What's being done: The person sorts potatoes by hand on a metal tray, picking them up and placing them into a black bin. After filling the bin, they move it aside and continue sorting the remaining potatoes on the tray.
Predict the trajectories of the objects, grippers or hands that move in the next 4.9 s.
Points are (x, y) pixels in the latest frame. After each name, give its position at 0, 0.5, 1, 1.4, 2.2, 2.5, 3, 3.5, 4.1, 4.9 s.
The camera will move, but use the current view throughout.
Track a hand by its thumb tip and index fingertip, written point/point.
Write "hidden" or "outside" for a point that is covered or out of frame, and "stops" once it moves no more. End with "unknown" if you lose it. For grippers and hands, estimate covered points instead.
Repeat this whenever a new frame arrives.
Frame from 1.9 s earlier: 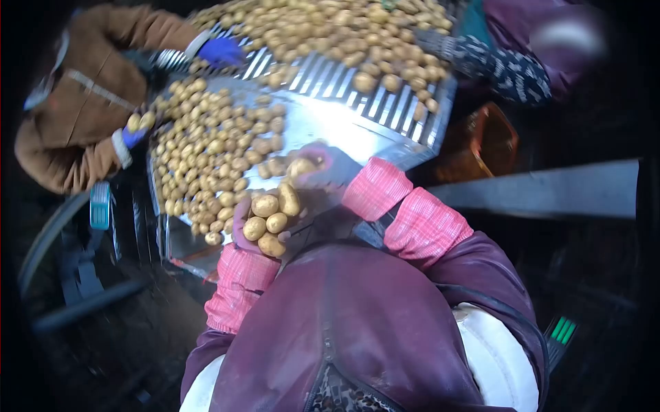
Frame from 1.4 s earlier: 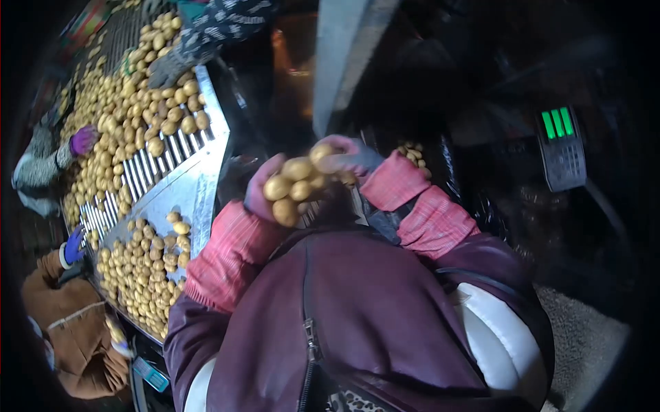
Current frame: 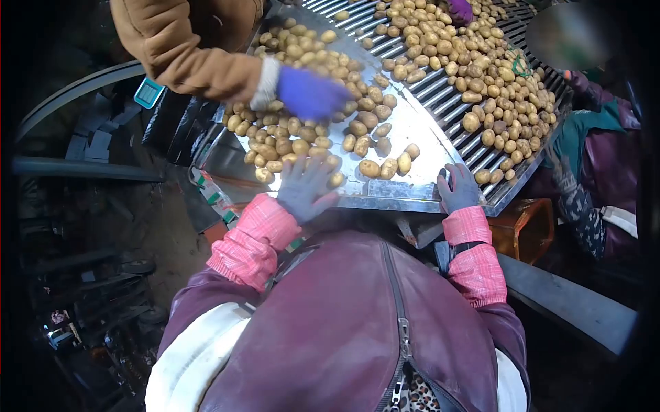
handful of potatoes: hidden hidden hidden hidden hidden hidden hidden hidden (360, 149) (382, 169)
left hand: (333, 197)/(326, 164) (320, 153)/(311, 124) (303, 184)/(298, 151) (312, 170)/(306, 144) (344, 150)/(342, 137) (364, 105)/(376, 109) (375, 114)/(389, 118) (365, 117)/(375, 117) (356, 132)/(367, 131) (372, 157)/(383, 151)
right hand: (441, 179)/(448, 168) (443, 178)/(449, 170) (442, 177)/(446, 174) (439, 177)/(442, 167) (387, 98)/(374, 86) (383, 104)/(377, 91) (447, 72)/(459, 49) (437, 65)/(446, 46) (406, 122)/(403, 98) (466, 133)/(468, 119)

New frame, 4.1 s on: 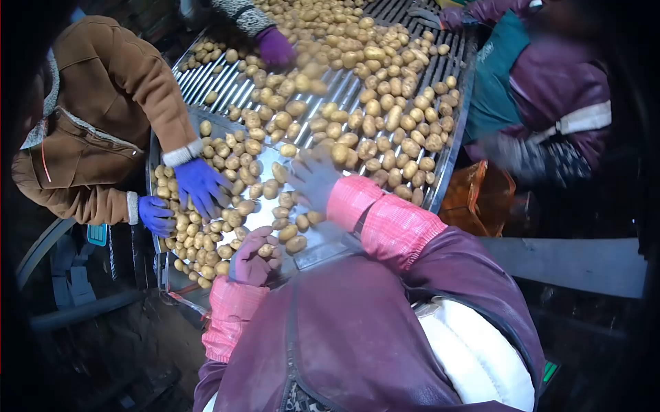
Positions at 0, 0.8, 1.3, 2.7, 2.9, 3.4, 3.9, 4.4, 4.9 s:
handful of potatoes: (267, 251) (292, 260) (313, 240) (284, 243) (283, 246) (278, 243) (275, 233) (344, 241) (392, 268)
left hand: (257, 241)/(267, 230) (278, 257)/(286, 242) (296, 219)/(318, 218) (264, 222)/(296, 214) (264, 223)/(296, 218) (259, 221)/(292, 216) (255, 212)/(284, 207) (356, 247)/(356, 224) (306, 126)/(303, 107)
right hand: (298, 195)/(287, 173) (364, 166)/(360, 150) (332, 216)/(323, 195) (379, 189)/(373, 160) (358, 189)/(351, 168) (320, 110)/(320, 103) (327, 135)/(321, 133) (347, 218)/(339, 203) (416, 250)/(390, 242)

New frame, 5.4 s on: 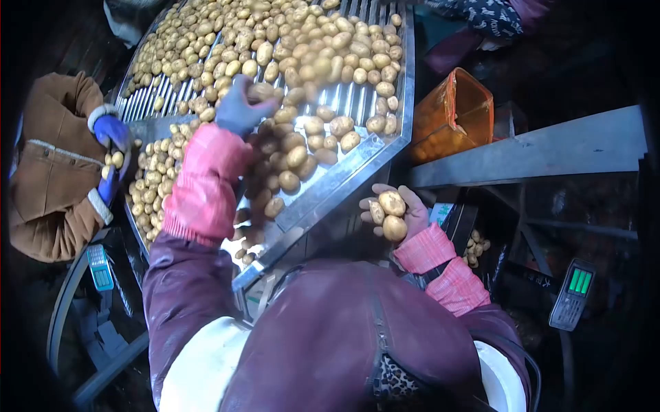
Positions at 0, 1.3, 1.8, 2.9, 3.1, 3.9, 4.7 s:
handful of potatoes: hidden hidden hidden hidden hidden (241, 232) (241, 253)
left hand: (277, 101)/(253, 86) (317, 222)/(314, 205) (308, 217)/(305, 200) (280, 223)/(273, 205) (243, 216)/(237, 204) (228, 218)/(240, 206) (214, 239)/(244, 224)
right hand: (404, 188)/(376, 189) (391, 129)/(394, 108) (381, 128)/(381, 112) (337, 172)/(333, 159) (294, 168)/(281, 151) (272, 156)/(260, 144) (265, 176)/(252, 161)

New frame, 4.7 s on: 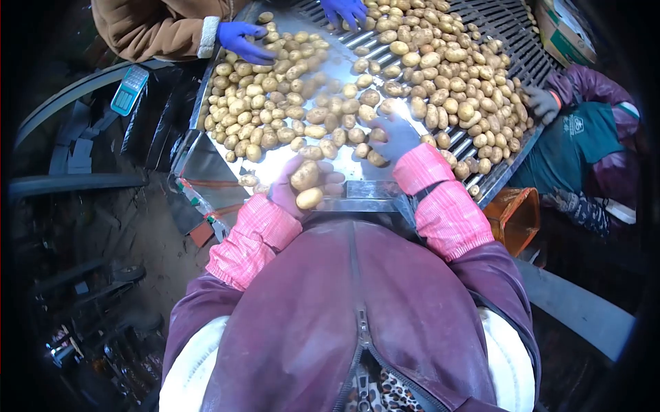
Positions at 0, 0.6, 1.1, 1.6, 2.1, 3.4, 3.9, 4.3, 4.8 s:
handful of potatoes: (306, 185) (304, 204) (290, 219) (263, 230) (267, 210) (307, 186) (305, 193) (301, 195) (300, 190)
left hand: (296, 155)/(328, 165) (284, 174)/(320, 173) (275, 194)/(311, 182) (260, 220)/(276, 198) (244, 191)/(270, 176) (289, 161)/(321, 155) (287, 166)/(318, 159) (284, 170)/(315, 168) (281, 167)/(314, 156)
right hand: (370, 144)/(369, 125) (394, 166)/(387, 153) (308, 187)/(295, 172) (265, 162)/(248, 153) (293, 150)/(290, 125) (416, 238)/(412, 234) (437, 155)/(443, 138) (410, 141)/(412, 124) (374, 153)/(368, 131)

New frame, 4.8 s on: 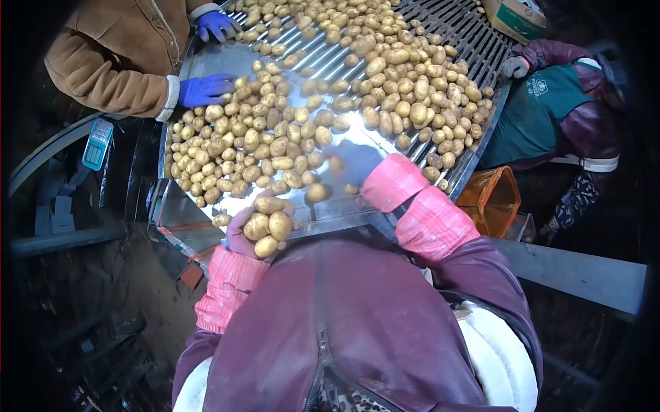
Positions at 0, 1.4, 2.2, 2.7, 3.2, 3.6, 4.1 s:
handful of potatoes: (268, 225) (423, 269) hidden hidden hidden hidden hidden
left hand: (245, 207)/(275, 190) (435, 247)/(435, 266) (442, 277)/(456, 267) (385, 207)/(409, 187) (383, 205)/(406, 185) (385, 206)/(407, 184) (397, 224)/(405, 196)
right hand: (334, 172)/(325, 152) (432, 276)/(434, 260) (437, 328)/(443, 328) (443, 304)/(445, 298) (412, 315)/(411, 307) (425, 323)/(432, 314) (451, 312)/(451, 306)

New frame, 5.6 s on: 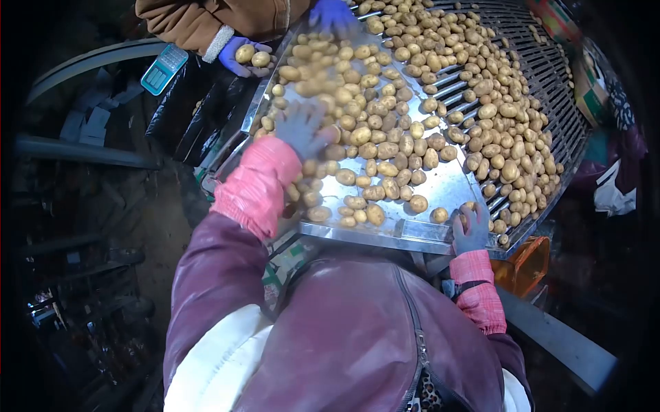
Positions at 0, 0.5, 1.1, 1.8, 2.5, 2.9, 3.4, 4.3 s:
handful of potatoes: hidden hidden hidden hidden hidden (290, 140) (306, 214) (304, 227)
left hand: (330, 137)/(321, 105) (396, 235)/(402, 204) (336, 178)/(332, 155) (301, 136)/(294, 131) (294, 117)/(296, 99) (290, 130)/(285, 117) (279, 192)/(304, 193) (281, 205)/(306, 207)
right hand: (457, 218)/(463, 207) (456, 221)/(463, 208) (434, 213)/(431, 193) (434, 213)/(431, 196) (439, 194)/(438, 171) (421, 169)/(418, 142) (411, 210)/(407, 175) (335, 177)/(317, 160)

